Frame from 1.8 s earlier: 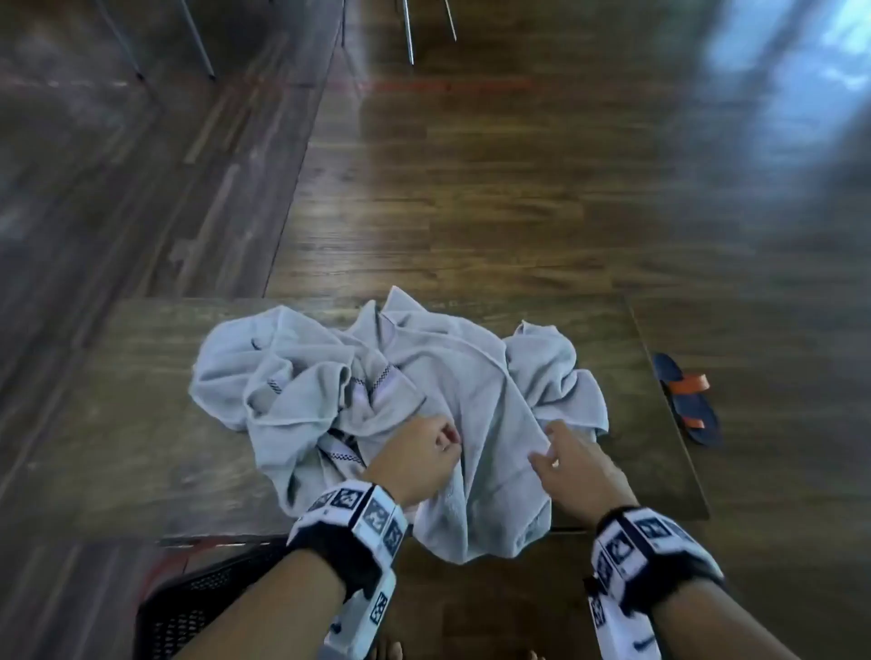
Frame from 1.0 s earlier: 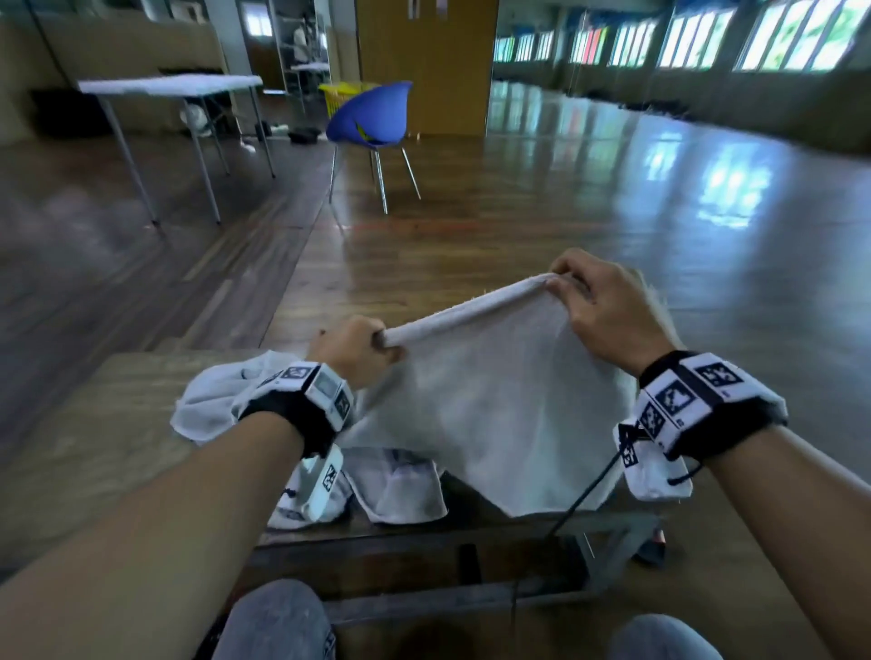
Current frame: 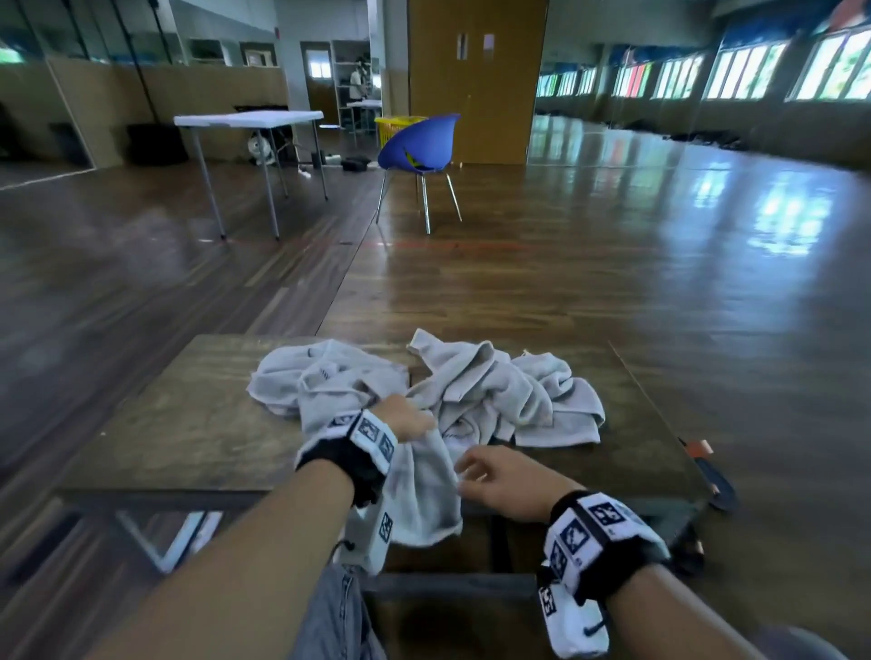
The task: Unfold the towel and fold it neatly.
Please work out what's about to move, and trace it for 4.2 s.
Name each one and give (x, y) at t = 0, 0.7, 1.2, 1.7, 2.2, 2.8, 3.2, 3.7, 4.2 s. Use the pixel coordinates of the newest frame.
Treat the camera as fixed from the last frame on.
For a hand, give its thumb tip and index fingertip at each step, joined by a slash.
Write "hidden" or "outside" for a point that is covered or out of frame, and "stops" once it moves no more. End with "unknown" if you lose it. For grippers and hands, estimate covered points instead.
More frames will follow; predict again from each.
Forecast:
grey towel with checkered stripe: (415, 476) (451, 442) (490, 397) (465, 380) (499, 384) (510, 484) (502, 473) (502, 460) (513, 428)
left hand: (430, 420)/(419, 428) (453, 394)/(462, 386) (493, 404)/(479, 365) (399, 309)/(410, 315) (412, 335)/(403, 357) (440, 425)/(418, 446) (444, 415)/(433, 442) (464, 427)/(448, 437) (501, 415)/(483, 422)
right hand: (454, 484)/(454, 470) (461, 476)/(465, 458) (500, 368)/(492, 374) (556, 383)/(563, 404) (613, 351)/(605, 362) (606, 466)/(605, 481) (591, 450)/(587, 460) (534, 428)/(528, 431) (540, 354)/(531, 346)

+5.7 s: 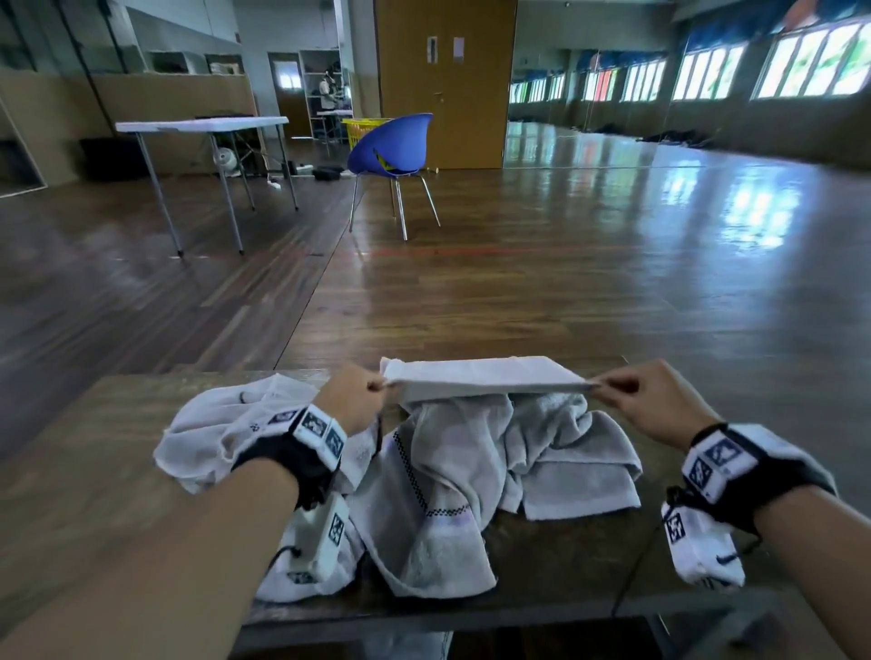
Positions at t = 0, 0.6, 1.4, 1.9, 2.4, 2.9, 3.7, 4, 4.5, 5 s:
grey towel with checkered stripe: (483, 377) (505, 451) outside (512, 520) (483, 520) (500, 557) outside outside outside (510, 636)
left hand: (399, 385)/(383, 414) (380, 449)/(382, 459) outside (377, 407)/(361, 430) (387, 425)/(362, 449) (358, 524)/(347, 538) (604, 577)/(584, 575) (588, 532)/(528, 533) (554, 499)/(516, 490) (502, 444)/(491, 436)
right hand: (589, 391)/(582, 389) (698, 471)/(691, 485) (843, 659)/outside (607, 416)/(619, 436) (551, 408)/(564, 422) (593, 467)/(597, 461) (631, 618)/(615, 598) (613, 571)/(609, 571) (539, 535)/(584, 528) (513, 478)/(522, 479)

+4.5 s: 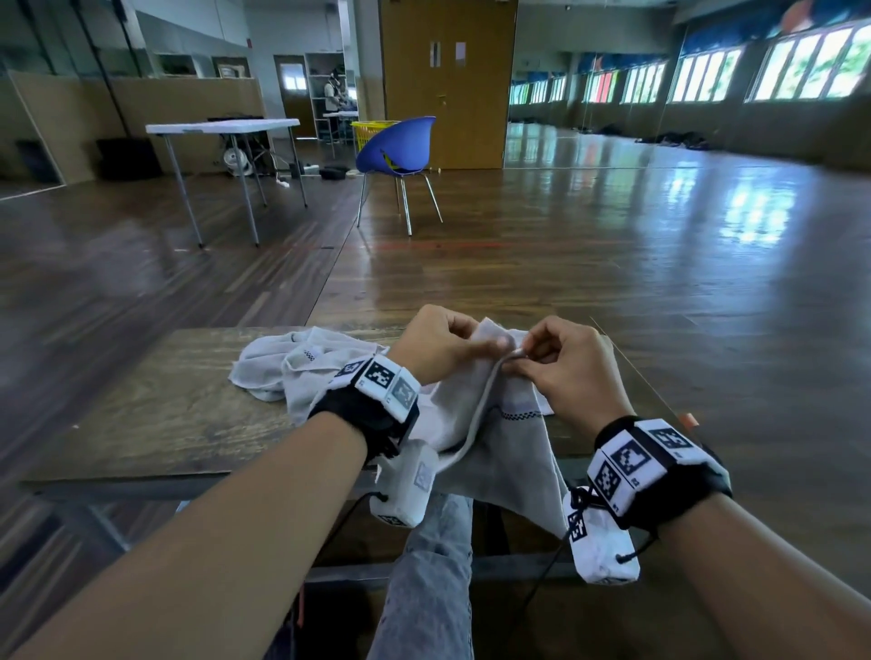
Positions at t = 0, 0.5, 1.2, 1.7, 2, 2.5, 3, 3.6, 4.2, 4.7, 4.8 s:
grey towel with checkered stripe: (497, 433) (484, 422) (489, 424) (488, 433) (484, 417) (490, 411) (517, 433) (503, 387) (495, 280) (496, 410) (494, 407)
left hand: (509, 344)/(490, 351) (482, 322)/(475, 320) (482, 335)/(490, 330) (491, 335)/(477, 337) (474, 364)/(466, 366) (461, 330)/(440, 344) (438, 406)/(432, 415) (397, 319)/(392, 316) (389, 231)/(392, 238) (396, 399)/(396, 408) (399, 372)/(398, 381)
right hand: (501, 367)/(524, 358) (487, 337)/(491, 334) (490, 332)/(492, 323) (484, 329)/(482, 331) (502, 307)/(500, 308) (559, 298)/(556, 299) (577, 274)/(574, 272) (623, 283)/(626, 283) (646, 240)/(645, 240) (598, 397)/(598, 399) (589, 377)/(590, 377)

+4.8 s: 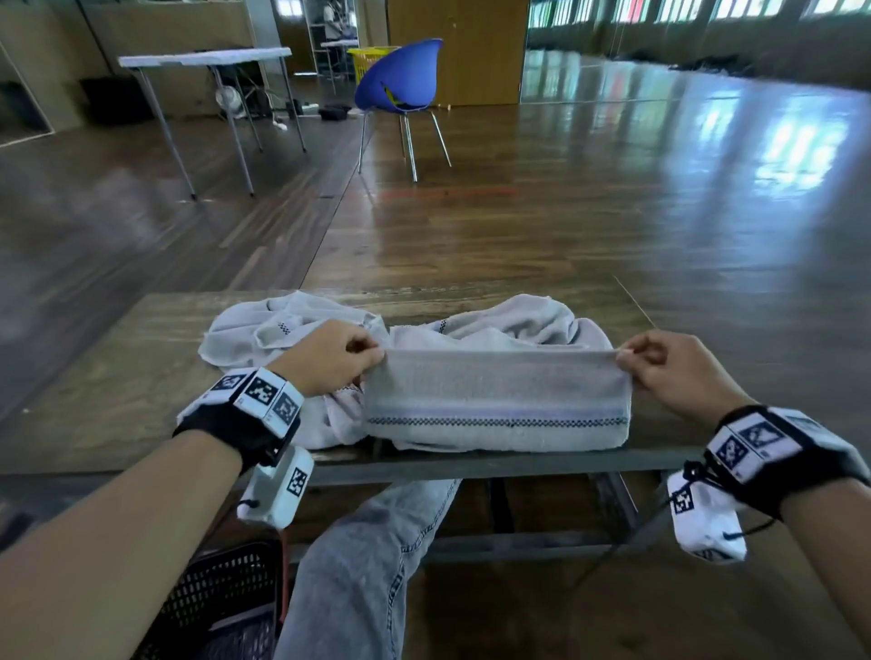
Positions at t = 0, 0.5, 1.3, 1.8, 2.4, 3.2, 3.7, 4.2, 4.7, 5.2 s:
grey towel with checkered stripe: (497, 395) (490, 387) (500, 252) (497, 370) (499, 371) (487, 375) (484, 378) (481, 374) (488, 371) (561, 370)
left hand: (382, 353)/(380, 364) (403, 337)/(409, 339) (381, 207)/(383, 206) (392, 366)/(382, 374) (390, 361)/(371, 376) (472, 363)/(470, 339) (448, 362)/(429, 336) (427, 361)/(389, 338) (417, 353)/(388, 346) (568, 318)/(561, 320)
right hand: (614, 359)/(616, 358) (568, 356)/(573, 358) (637, 211)/(639, 213) (609, 403)/(609, 401) (613, 386)/(622, 405) (483, 375)/(489, 344) (486, 381)/(520, 344) (494, 385)/(529, 346) (496, 387)/(527, 348) (571, 348)/(571, 356)

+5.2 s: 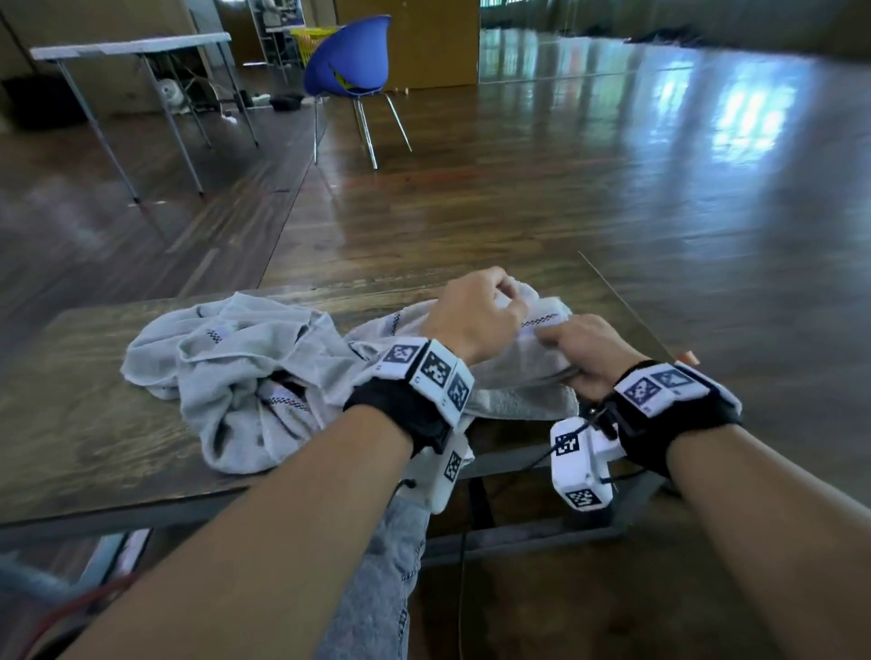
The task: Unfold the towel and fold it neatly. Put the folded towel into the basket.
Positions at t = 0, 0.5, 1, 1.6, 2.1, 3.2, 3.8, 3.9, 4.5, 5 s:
grey towel with checkered stripe: (524, 357) (527, 364) (510, 364) (506, 366) (503, 364) (531, 303) (207, 403) (143, 449) outside outside
left hand: (525, 299)/(518, 302) (500, 356)/(510, 344) (499, 361)/(505, 321) (478, 353)/(470, 318) (481, 338)/(464, 353) (518, 297)/(503, 297) (129, 411)/(155, 415) (64, 466)/(93, 468) outside outside
right hand: (534, 331)/(535, 340) (554, 355)/(567, 316) (508, 358)/(520, 319) (527, 361)/(550, 324) (529, 367)/(554, 325) (564, 302)/(590, 290) (262, 351)/(282, 284) (201, 392)/(196, 318) outside outside

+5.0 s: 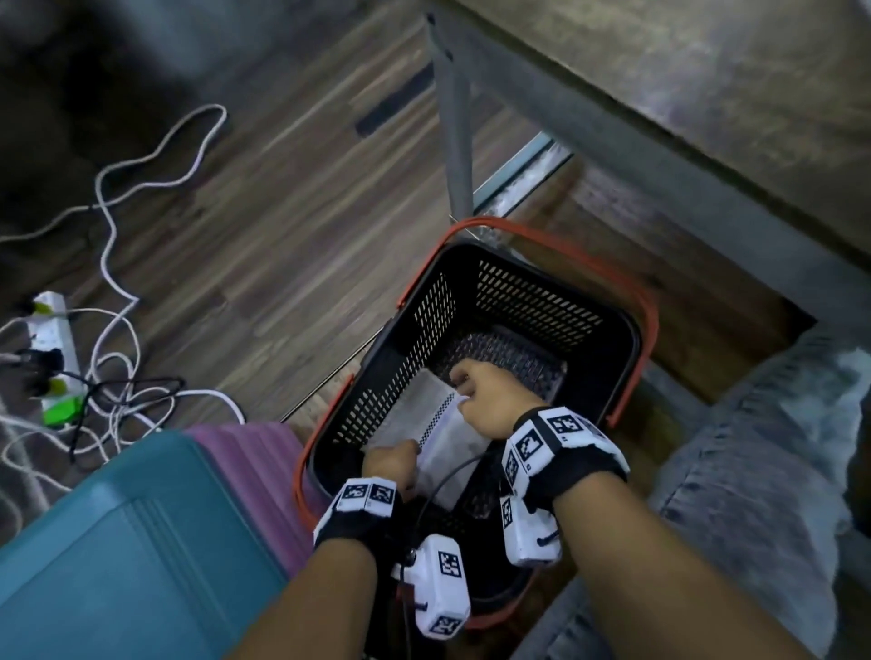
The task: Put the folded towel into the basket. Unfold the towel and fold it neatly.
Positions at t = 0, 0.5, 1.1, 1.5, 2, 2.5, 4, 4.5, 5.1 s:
grey towel with checkered stripe: (429, 435) (450, 442) hidden hidden hidden hidden hidden hidden hidden
left hand: (419, 452)/(414, 456) (438, 398)/(436, 417) outside outside unknown
right hand: (468, 403)/(451, 378) (469, 320)/(471, 320) outside unknown

